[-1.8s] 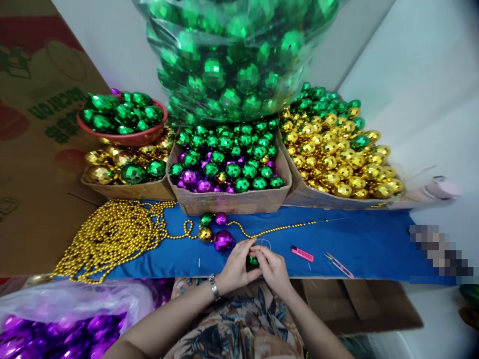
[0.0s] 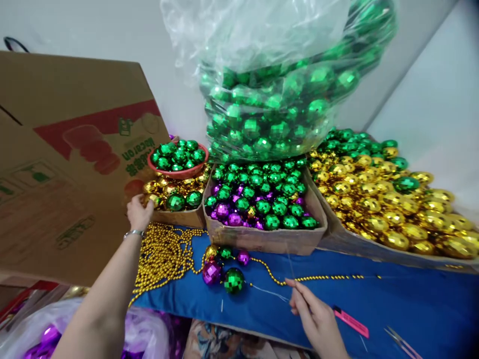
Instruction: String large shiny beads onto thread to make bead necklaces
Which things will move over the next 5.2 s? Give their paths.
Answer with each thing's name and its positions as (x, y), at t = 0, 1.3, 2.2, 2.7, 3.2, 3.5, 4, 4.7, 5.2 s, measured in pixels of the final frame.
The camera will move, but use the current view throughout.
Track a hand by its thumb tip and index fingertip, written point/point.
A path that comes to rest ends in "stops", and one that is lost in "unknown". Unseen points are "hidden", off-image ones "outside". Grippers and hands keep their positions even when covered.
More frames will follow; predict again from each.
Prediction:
large gold faceted bead: (152, 202) (227, 251) (252, 272) (251, 274) (251, 275) (253, 275) (254, 278) (258, 280) (260, 279)
long needle with thread: (290, 267) (257, 284) (268, 291) (267, 291) (267, 292) (268, 293) (269, 294) stops
left hand: (157, 201)/(147, 195) (214, 247)/(229, 243) (235, 261)/(244, 253) (234, 265)/(242, 255) (234, 266)/(240, 253) (244, 275)/(245, 254) (245, 279)/(246, 252) (254, 285)/(251, 253) (251, 283)/(250, 253)
right hand: (296, 294)/(286, 281) (279, 308)/(267, 296) (278, 303)/(268, 294) (278, 304)/(267, 296) (278, 305)/(266, 298) (278, 306)/(266, 300) (276, 307)/(265, 304) (278, 310)/(266, 305) (278, 311)/(266, 308)

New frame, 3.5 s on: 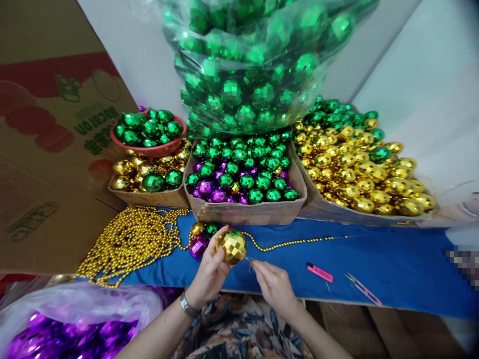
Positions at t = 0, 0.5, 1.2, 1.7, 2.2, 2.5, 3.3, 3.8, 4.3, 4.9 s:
large gold faceted bead: (232, 246) (233, 249) (235, 250) (235, 248) (236, 250) (236, 251) (219, 240) (235, 246) (237, 251) (236, 252)
long needle with thread: (249, 260) (250, 261) (252, 262) (252, 262) (252, 263) (251, 266) (251, 248) (254, 256) (255, 259) (255, 262)
left hand: (225, 248)/(227, 228) (225, 251)/(228, 227) (233, 255)/(232, 227) (231, 254)/(231, 227) (231, 255)/(232, 228) (234, 255)/(233, 229) (226, 252)/(221, 223) (238, 264)/(225, 224) (239, 272)/(228, 232) (237, 274)/(229, 234)
right hand: (258, 270)/(248, 266) (257, 271)/(246, 270) (258, 273)/(247, 270) (258, 274)/(247, 273) (259, 275)/(248, 273) (257, 276)/(246, 274) (284, 260)/(271, 252) (264, 264)/(255, 259) (264, 269)/(253, 264) (262, 270)/(252, 267)

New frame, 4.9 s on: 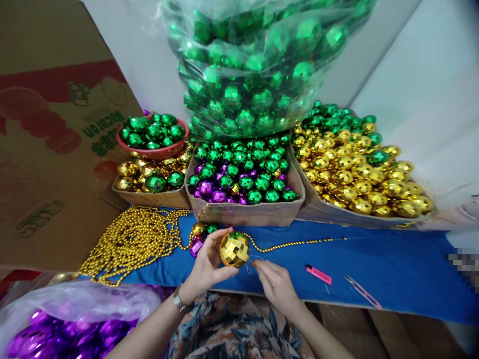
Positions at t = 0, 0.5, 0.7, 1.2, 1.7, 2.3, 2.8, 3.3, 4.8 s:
large gold faceted bead: (234, 250) (233, 251) (232, 252) (232, 252) (232, 252) (248, 256) (250, 258) (239, 255) (271, 269)
long needle with thread: (253, 261) (250, 264) (250, 265) (249, 266) (249, 266) hidden hidden (253, 264) (267, 253)
left hand: (235, 271)/(228, 233) (233, 263)/(229, 231) (233, 264)/(229, 231) (230, 263)/(230, 231) (230, 263)/(230, 230) (233, 264)/(233, 229) (190, 215)/(191, 215) (209, 227)/(210, 225) (267, 259)/(269, 245)
right hand: (260, 269)/(250, 266) (256, 272)/(246, 271) (256, 273)/(246, 272) (254, 274)/(244, 274) (255, 274)/(245, 274) (260, 271)/(257, 284) (262, 270)/(259, 283) (255, 269)/(249, 272) (272, 259)/(264, 256)

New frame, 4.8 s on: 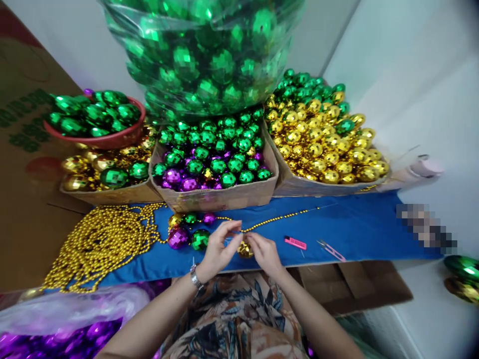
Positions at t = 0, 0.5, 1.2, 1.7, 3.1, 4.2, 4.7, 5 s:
large gold faceted bead: (245, 248) (255, 250) (201, 235) (207, 237) stops
large green faceted bead: (115, 177) (115, 177) (115, 177) hidden (198, 235) (226, 236) (221, 240) (219, 240)
long needle with thread: (244, 233) (276, 237) (371, 199) (281, 202) (223, 241) (241, 241) (237, 245) (235, 245)
left hand: (242, 240)/(243, 226) (255, 262)/(257, 238) (198, 251)/(212, 233) (145, 174)/(129, 158) (191, 237)/(196, 214) (165, 203)/(164, 205) (166, 209)/(170, 209) (190, 222)/(194, 219)
right hand: (249, 239)/(242, 237) (278, 242)/(267, 239) (343, 208)/(337, 206) (277, 223)/(271, 217) (233, 246)/(225, 244) (240, 246)/(239, 254) (238, 250)/(235, 257) (237, 251)/(233, 255)

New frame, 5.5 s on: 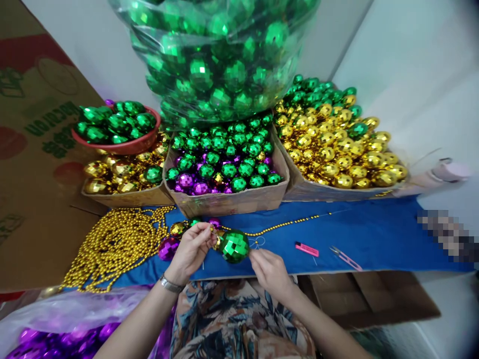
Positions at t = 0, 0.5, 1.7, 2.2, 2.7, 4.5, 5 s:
large gold faceted bead: (219, 242) (219, 242) (219, 242) (219, 242) (217, 247) (210, 249) (210, 249)
large green faceted bead: (234, 246) (239, 244) (246, 259) (229, 257) (227, 252) stops
long needle with thread: (251, 251) (253, 250) (290, 227) (371, 197) (388, 198) (287, 202) (249, 225)
left hand: (211, 229)/(210, 227) (220, 234)/(217, 230) (256, 267)/(259, 245) (247, 264)/(241, 241) (223, 252)/(216, 232) unknown
right hand: (253, 258)/(247, 260) (255, 257)/(249, 258) (287, 235)/(280, 234) (351, 213)/(343, 214) (377, 205)/(368, 206) (288, 226)/(281, 216) (258, 248)/(249, 240)

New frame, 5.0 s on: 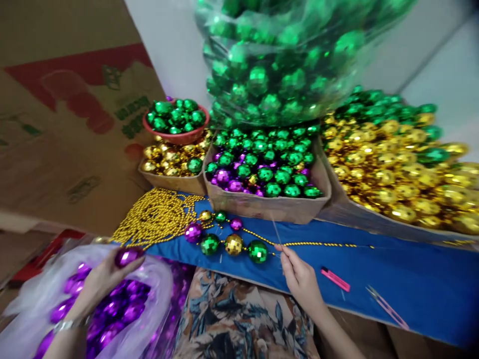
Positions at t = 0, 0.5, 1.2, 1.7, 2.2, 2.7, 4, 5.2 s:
large purple faceted bead: (129, 258) (212, 233) (216, 235) (235, 244) (242, 248) (269, 246) (259, 248) (271, 253)
long needle with thread: (276, 232) (246, 254) (250, 253) (254, 254) (258, 257) (256, 229) (245, 232) (258, 240)
left hand: (150, 254)/(142, 246) (206, 232)/(210, 224) (210, 235)/(214, 224) (240, 259)/(230, 225) (247, 269)/(238, 229) (203, 204)/(205, 202) (236, 226)/(238, 223) (253, 230)/(255, 229)
right hand: (283, 258)/(274, 248) (265, 272)/(255, 267) (270, 268)/(262, 262) (265, 264)/(259, 259) (262, 263)/(254, 263) (277, 258)/(272, 264) (278, 265)/(273, 271) (289, 270)/(283, 274)

